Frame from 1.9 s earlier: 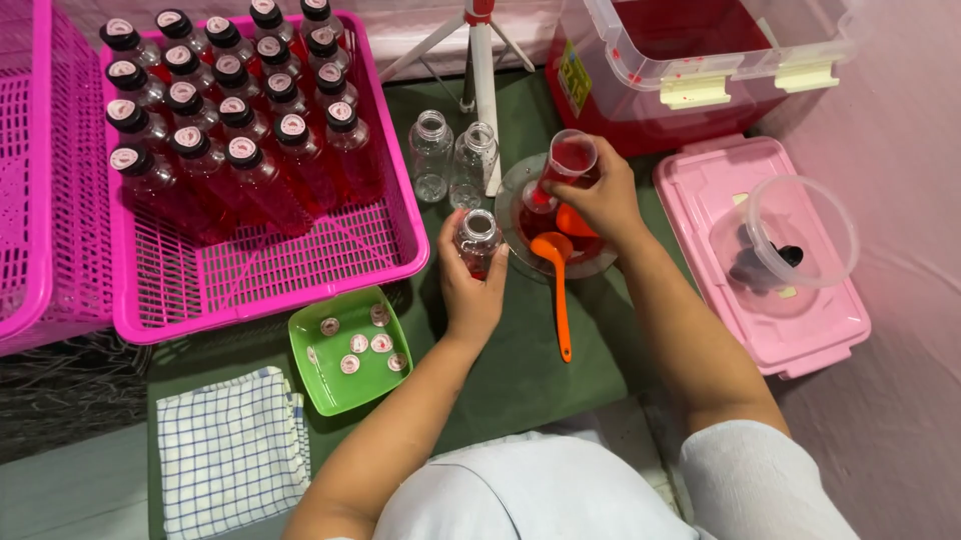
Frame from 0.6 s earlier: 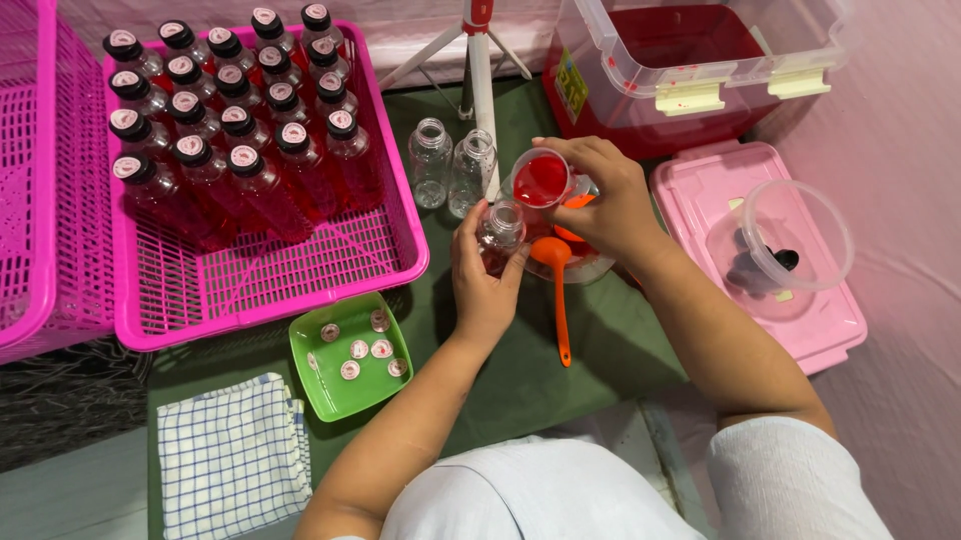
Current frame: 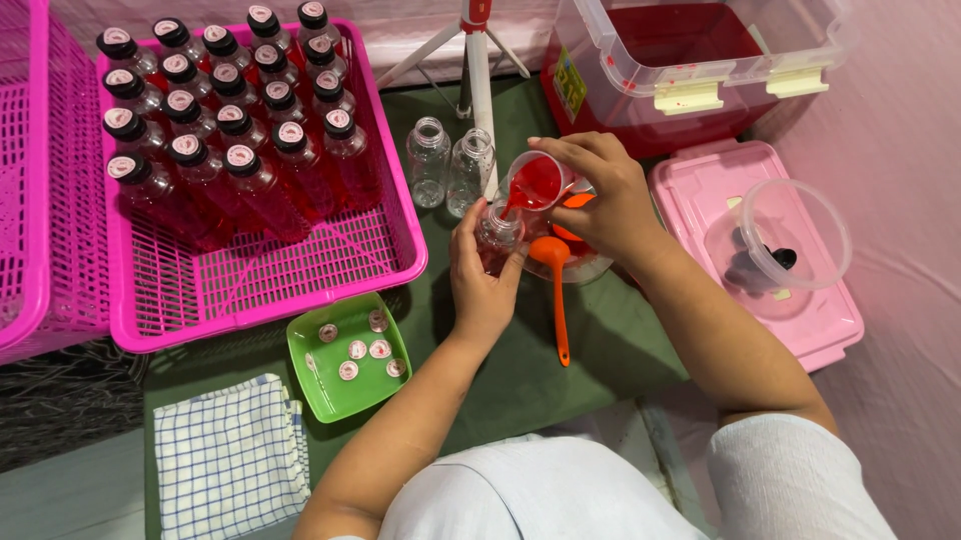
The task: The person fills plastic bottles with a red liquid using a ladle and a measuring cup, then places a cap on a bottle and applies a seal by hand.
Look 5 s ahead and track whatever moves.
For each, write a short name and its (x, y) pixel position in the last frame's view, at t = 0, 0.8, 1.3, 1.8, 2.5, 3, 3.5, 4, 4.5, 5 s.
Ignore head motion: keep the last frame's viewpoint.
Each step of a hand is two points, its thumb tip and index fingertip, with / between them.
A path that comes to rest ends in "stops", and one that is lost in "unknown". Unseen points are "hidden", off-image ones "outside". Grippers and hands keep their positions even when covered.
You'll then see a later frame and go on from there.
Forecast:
right hand: (531, 204)/(536, 140) (535, 201)/(537, 139) (540, 195)/(541, 138) (541, 193)/(540, 138) (540, 192)/(538, 140) (539, 191)/(537, 140) (544, 188)/(535, 142) (549, 185)/(530, 143) (550, 185)/(520, 152) (556, 181)/(515, 156)

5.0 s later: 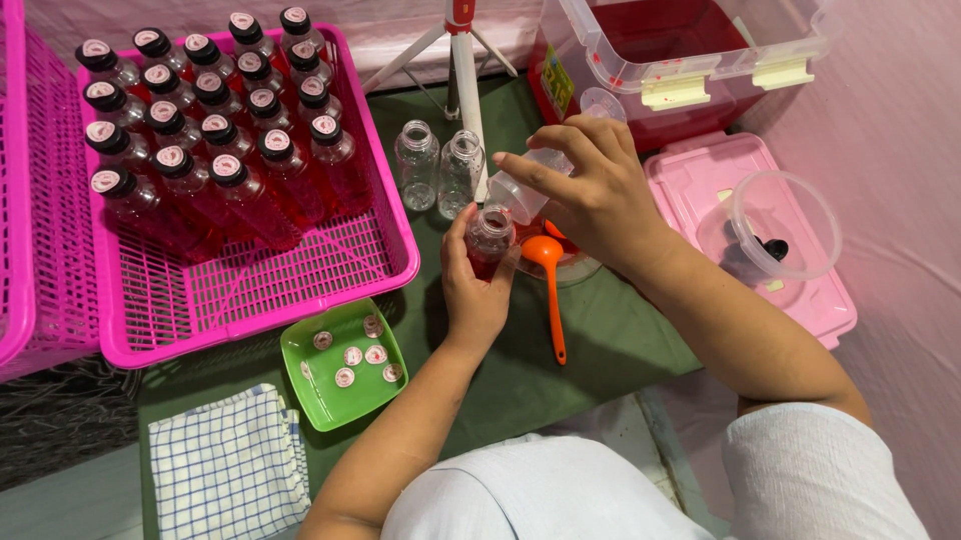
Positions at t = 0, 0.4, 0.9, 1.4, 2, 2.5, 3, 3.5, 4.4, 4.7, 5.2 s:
clear plastic bottle: (488, 243) (485, 245) (478, 253) (467, 259) stops
large orange ladle: (556, 231) (556, 231) (556, 231) (556, 231) (613, 237) (623, 232) (668, 200) outside (699, 22) outside outside
left hand: (522, 248)/(473, 206) (519, 248)/(470, 208) (506, 258)/(459, 222) (497, 262)/(441, 229) (492, 264)/(445, 232) stops
right hand: (546, 181)/(503, 158) (531, 194)/(508, 149) (527, 194)/(557, 143) (541, 214)/(587, 139) (652, 297)/(670, 284) (665, 297)/(681, 279) (708, 305)/(694, 289) (818, 32)/(836, 17) outside outside outside

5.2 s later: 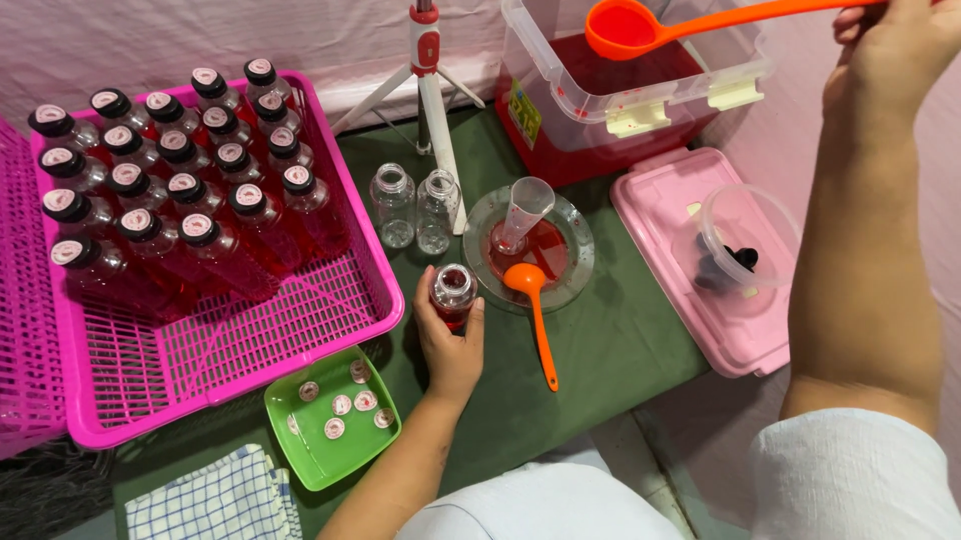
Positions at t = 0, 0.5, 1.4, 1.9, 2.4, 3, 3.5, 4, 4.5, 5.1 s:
large orange ladle: (713, 19) (706, 100) (688, 167) (683, 174) (676, 182) (666, 189) (673, 178) (666, 179) (636, 222) (706, 44)
right hand: outside (921, 52)/(889, 66) (820, 144)/(843, 158) (816, 158)/(843, 174) (797, 184)/(832, 196) (778, 203)/(817, 215) (802, 171)/(830, 184) (788, 199)/(824, 208) (726, 297)/(747, 306) (774, 98)/(787, 83)

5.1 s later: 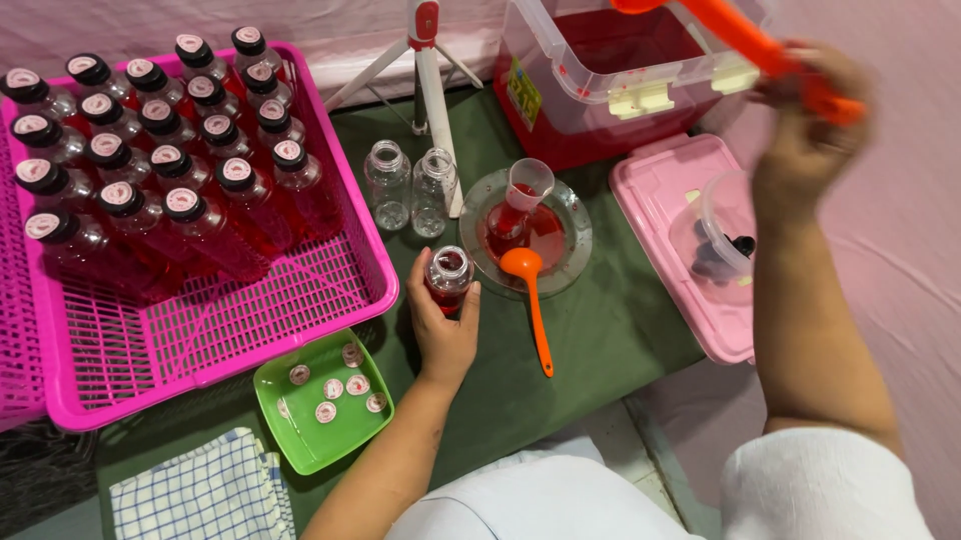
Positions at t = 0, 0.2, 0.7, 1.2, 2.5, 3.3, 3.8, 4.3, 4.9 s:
large orange ladle: (718, 19) (631, 30) (595, 71) (585, 72) (632, 74) (666, 59) (721, 185) (634, 254) (599, 279)
right hand: (785, 78)/(800, 62) (665, 69)/(656, 62) (600, 75)/(607, 45) (580, 80)/(590, 64) (665, 134)/(655, 139) (765, 105)/(769, 97) (887, 265)/(901, 262) (720, 317)/(710, 327) (650, 372)/(646, 364)

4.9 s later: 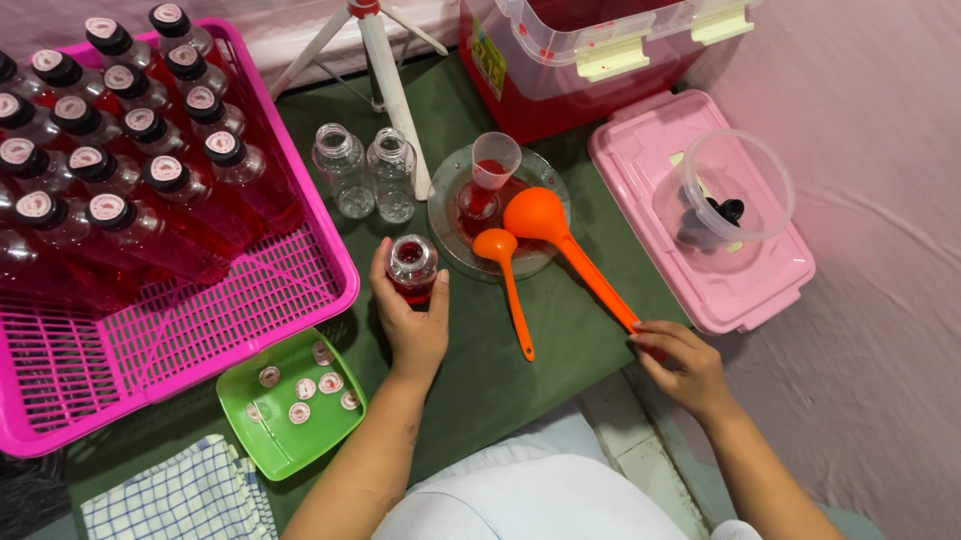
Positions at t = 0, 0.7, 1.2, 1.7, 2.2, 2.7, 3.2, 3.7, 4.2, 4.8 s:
clear plastic bottle: (413, 268) (415, 268) (421, 264) (424, 258) stops
clear conical measuring cup: (490, 171) (490, 171) (491, 167) (470, 182) (457, 196) stops
large orange ladle: (577, 256) (565, 278) stops
right hand: (636, 348)/(631, 340) (501, 208)/(526, 134) (480, 194)/(493, 134) (466, 201)/(467, 149) (457, 212)/(448, 156) (457, 213)/(441, 164) (459, 211)/(436, 168) (458, 210)/(434, 170) (466, 203)/(433, 171) (466, 200)/(428, 174)

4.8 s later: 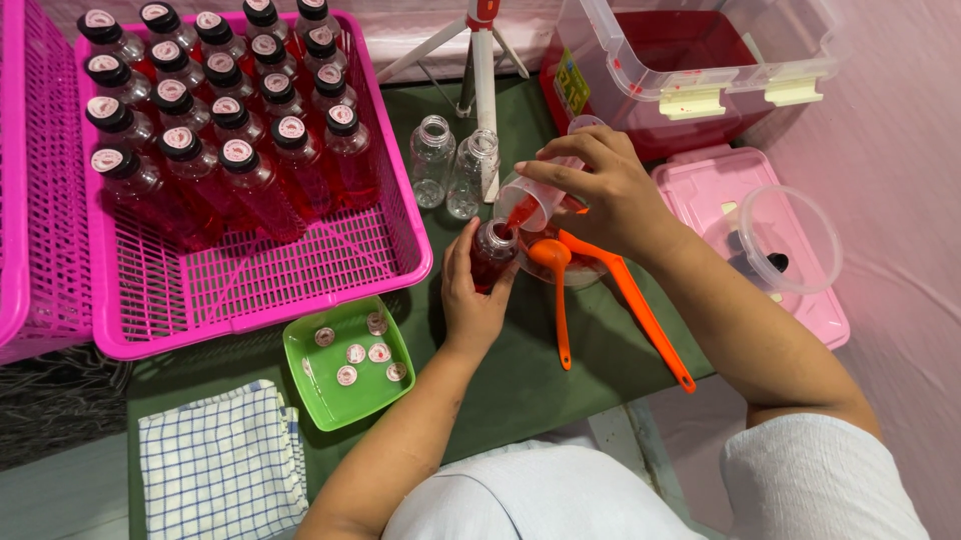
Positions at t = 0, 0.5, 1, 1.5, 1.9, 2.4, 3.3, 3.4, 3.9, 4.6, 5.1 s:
clear plastic bottle: (493, 255) (491, 254) (496, 262) (497, 270) (497, 271) (496, 272) (498, 267) (497, 268) (500, 269) (499, 270) (491, 282)
clear conical measuring cup: (538, 192) (542, 191) (562, 184) stops
black bottle cap: hidden hidden hidden hidden (783, 217) (554, 238) (504, 236) (506, 243) (512, 249) (512, 250) hidden
left hand: (518, 264)/(474, 219) (513, 265)/(471, 222) (522, 273)/(480, 228) (523, 280)/(484, 240) (522, 281)/(484, 242) (522, 278)/(482, 237) (526, 279)/(487, 238) (526, 279)/(487, 237) (526, 277)/(489, 235) (526, 279)/(489, 236) (520, 283)/(494, 243)
right hand: (541, 203)/(520, 171) (536, 208)/(536, 154) (546, 213)/(573, 157) (771, 239)/(768, 223) (779, 231)/(769, 214) (551, 262)/(556, 216) (509, 259)/(503, 238) (512, 269)/(515, 250) (516, 268)/(500, 240) (516, 266)/(498, 243) (498, 282)/(465, 249)

